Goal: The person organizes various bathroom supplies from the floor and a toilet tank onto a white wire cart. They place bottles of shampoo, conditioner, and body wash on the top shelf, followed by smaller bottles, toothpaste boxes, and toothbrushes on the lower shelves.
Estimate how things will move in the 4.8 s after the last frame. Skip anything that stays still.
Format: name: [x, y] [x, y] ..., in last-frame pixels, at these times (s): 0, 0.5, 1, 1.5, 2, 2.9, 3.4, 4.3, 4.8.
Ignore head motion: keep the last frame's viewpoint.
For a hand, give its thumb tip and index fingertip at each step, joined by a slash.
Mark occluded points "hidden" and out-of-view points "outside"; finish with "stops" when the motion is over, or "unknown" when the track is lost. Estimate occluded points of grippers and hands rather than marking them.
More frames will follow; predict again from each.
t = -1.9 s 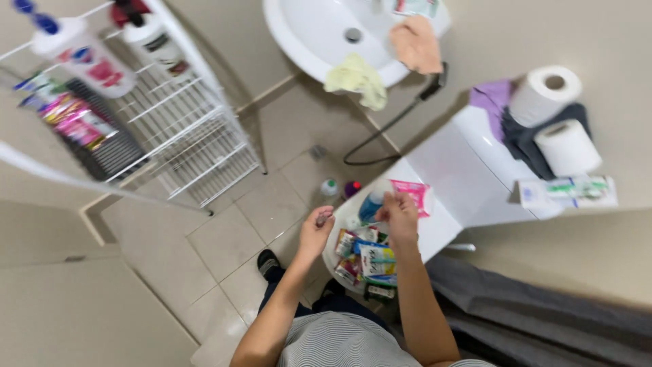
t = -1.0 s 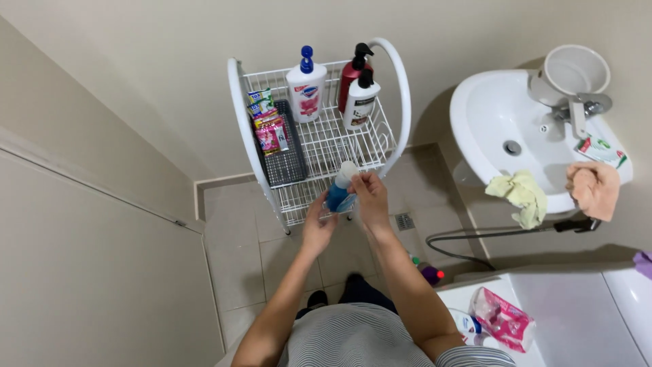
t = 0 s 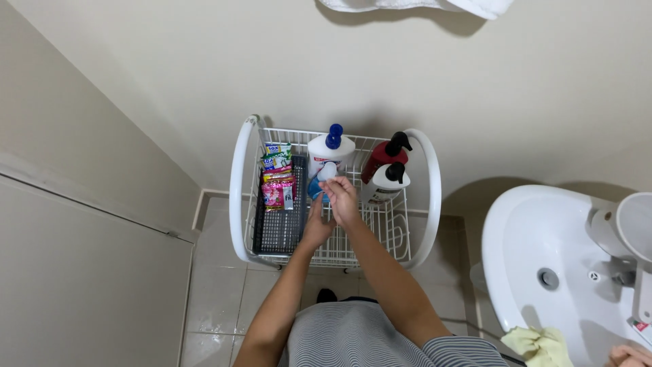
left hand: [336, 220]/[320, 192] [332, 218]/[316, 190] [329, 252]/[332, 252] [340, 357]/[321, 359] outside outside outside outside outside
right hand: [330, 181]/[330, 180] [330, 187]/[327, 189] [349, 263]/[350, 264] outside outside outside outside outside outside

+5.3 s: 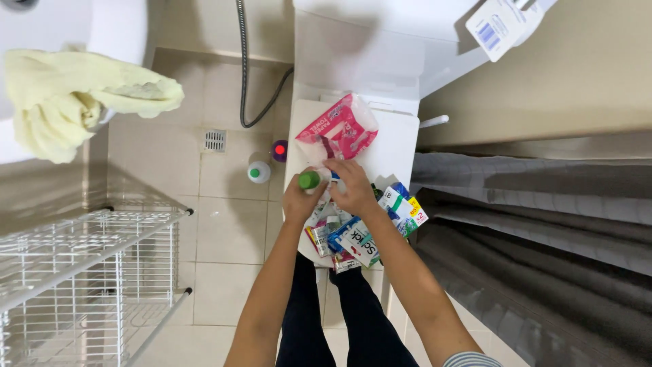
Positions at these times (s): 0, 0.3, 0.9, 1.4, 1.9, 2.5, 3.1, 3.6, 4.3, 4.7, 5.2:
white shampoo bottle with blue cap: [332, 190] [326, 184] [301, 192] [288, 208] [108, 339] outside outside outside outside outside outside
small green-capped bottle: [310, 180] [272, 184] [249, 206] [176, 321] outside outside outside outside outside outside outside
small white-capped bottle: hidden hidden hidden [206, 318] outside outside hidden hidden outside stops
left hand: [327, 184]/[311, 170] [290, 183]/[275, 173] [269, 204]/[251, 194] [202, 312]/[180, 301] outside outside outside outside outside outside outside
right hand: [332, 186]/[326, 162] [319, 200]/[299, 193] [305, 207]/[300, 177] [270, 245]/[282, 201] outside/[55, 363] outside outside outside outside outside outside

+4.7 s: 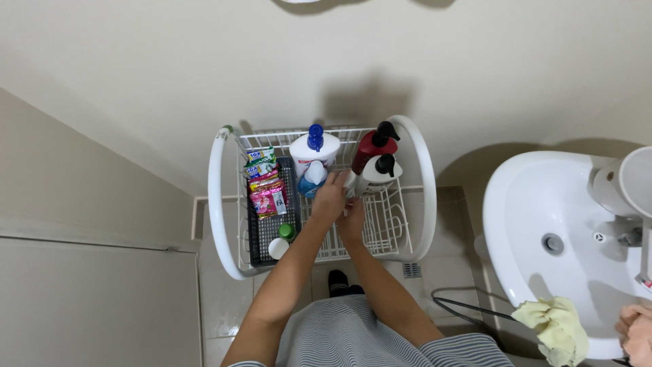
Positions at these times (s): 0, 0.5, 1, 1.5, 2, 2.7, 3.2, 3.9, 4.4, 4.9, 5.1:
white shampoo bottle with blue cap: [349, 183] [348, 166] [343, 155] [336, 155] [344, 165] stops
small white-capped bottle: [278, 249] [278, 249] [278, 249] [278, 249] [278, 249] [273, 247] [268, 235] [269, 234] [269, 242] stops
left hand: [343, 190]/[347, 171] [343, 177]/[353, 159] [349, 171]/[344, 150] [340, 190]/[336, 173] [324, 217]/[322, 204] [275, 250]/[270, 239] [271, 246]/[272, 235] [278, 249]/[275, 236] [281, 269]/[283, 255] [303, 328]/[306, 309] [331, 354]/[336, 336]
right hand: [334, 206]/[345, 198] [323, 202]/[336, 177] [324, 187]/[336, 165] [325, 178]/[333, 166] [334, 192]/[335, 175] [287, 239]/[279, 219] [281, 239]/[271, 219] [280, 252]/[278, 225] [287, 252]/[283, 228] [324, 326]/[333, 302] [356, 364]/[371, 342]

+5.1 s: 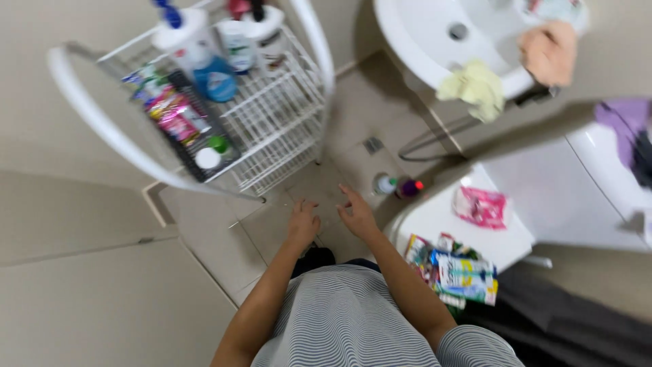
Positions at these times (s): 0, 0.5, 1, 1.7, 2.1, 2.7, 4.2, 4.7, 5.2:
gray shower curtain: [565, 321] [565, 321] [565, 321] [565, 321] [565, 321] outside outside outside outside
left hand: [317, 218]/[315, 204] [408, 270]/[410, 257] [434, 308]/[438, 297] [408, 345]/[419, 331] [472, 366]/[486, 341] outside unknown
right hand: [337, 208]/[340, 185] [440, 278]/[450, 263] [457, 333]/[464, 322] outside outside outside outside outside outside

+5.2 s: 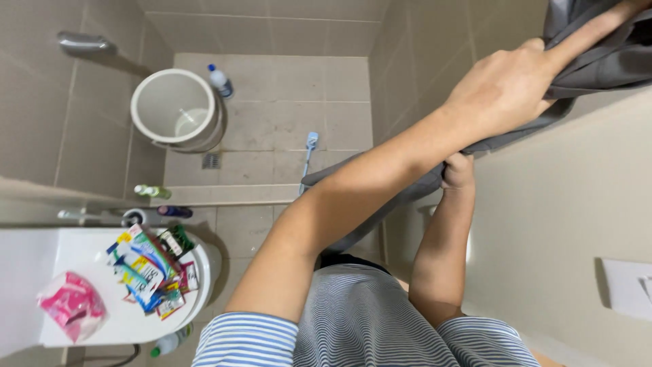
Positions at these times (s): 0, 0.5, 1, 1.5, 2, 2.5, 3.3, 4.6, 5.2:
gray shower curtain: [509, 133] [595, 178] [533, 160] [449, 153] [449, 153] hidden hidden hidden hidden
light green bottle with white cap: [157, 193] [157, 193] [157, 193] [157, 193] [157, 193] [157, 193] [157, 193] hidden [175, 199]
light green bottle with white cap: [145, 190] [145, 190] [145, 190] [145, 190] [145, 190] [145, 190] [145, 190] [142, 204] [149, 189]
left hand: [554, 86]/[617, 11] [632, 137]/outside [498, 171]/[510, 141] [357, 188]/[350, 170] [181, 254]/[176, 250] [131, 254]/[125, 251] [145, 197]/[140, 201] [155, 202]/[142, 200] [171, 196]/[164, 200]
right hand: [439, 147]/[439, 125] [500, 173]/[560, 192] [388, 170]/[393, 156] [301, 171]/[299, 148] [212, 192]/[203, 171] [125, 219]/[106, 203] [132, 160]/[112, 158] [138, 197]/[129, 203] [140, 185]/[130, 185]

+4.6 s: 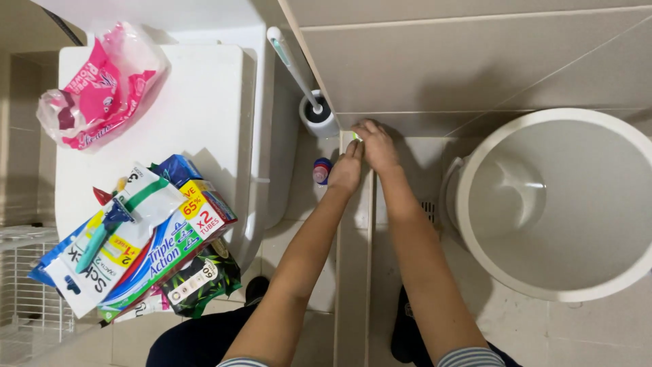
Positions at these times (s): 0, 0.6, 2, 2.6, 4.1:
light green bottle with white cap: hidden [347, 235] outside outside outside
light green bottle with white cap: [356, 137] [368, 190] outside outside outside
left hand: [355, 165]/[360, 142] [350, 242]/[342, 226] outside outside outside
right hand: [364, 142]/[353, 128] [370, 198]/[369, 179] unknown

